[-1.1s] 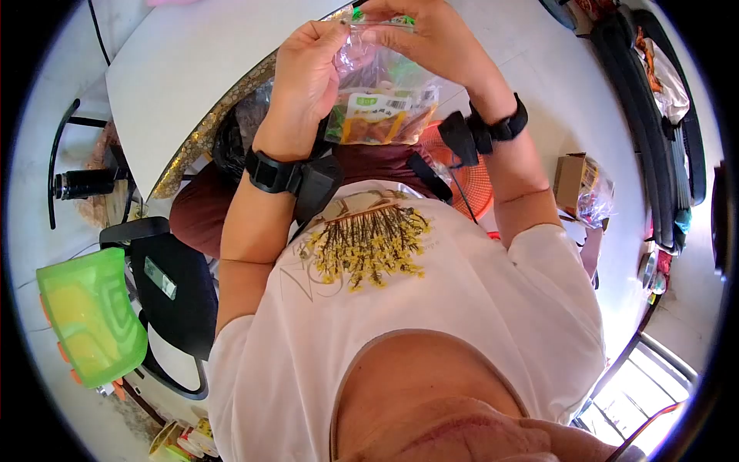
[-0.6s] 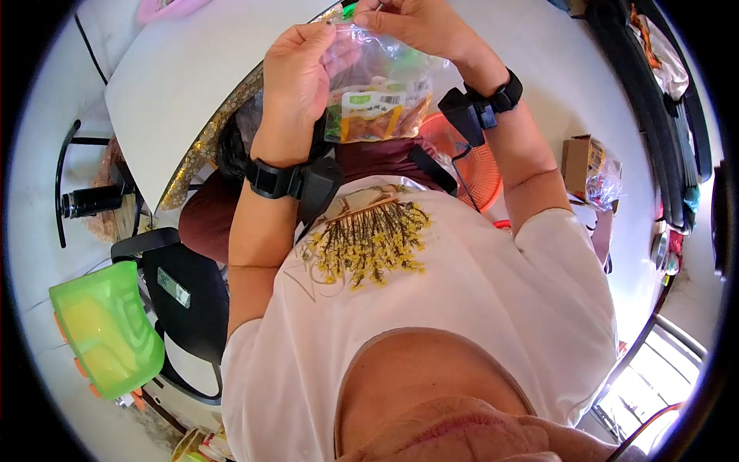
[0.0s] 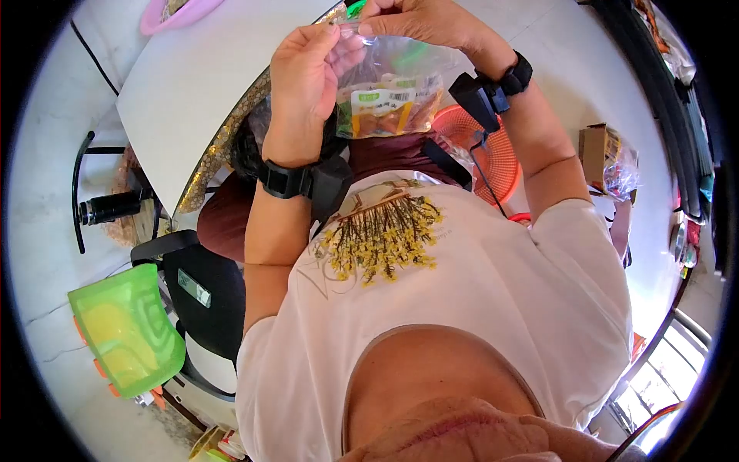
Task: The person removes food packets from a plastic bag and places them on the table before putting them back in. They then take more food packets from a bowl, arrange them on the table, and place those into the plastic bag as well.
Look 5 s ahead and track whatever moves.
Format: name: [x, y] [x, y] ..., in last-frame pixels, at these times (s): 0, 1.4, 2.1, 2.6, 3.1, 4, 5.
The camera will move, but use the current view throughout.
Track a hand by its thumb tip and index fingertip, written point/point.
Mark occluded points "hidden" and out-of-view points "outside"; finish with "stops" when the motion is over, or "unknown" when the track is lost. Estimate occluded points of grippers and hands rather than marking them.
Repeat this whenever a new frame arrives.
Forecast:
clear zip bag of food packets: [389, 85] [390, 82] [397, 91] [507, 116] [466, 127] hidden hidden
left hand: [328, 28]/[332, 31] [316, 34]/[324, 34] [329, 31]/[339, 32] [283, 66]/[271, 56] [287, 77]/[270, 53] [262, 74]/[235, 57] unknown
right hand: [363, 28]/[357, 32] [457, 28]/[457, 30] [415, 41]/[422, 33] [515, 89]/[518, 91] [476, 129]/[477, 131] [451, 110]/[454, 105] outside

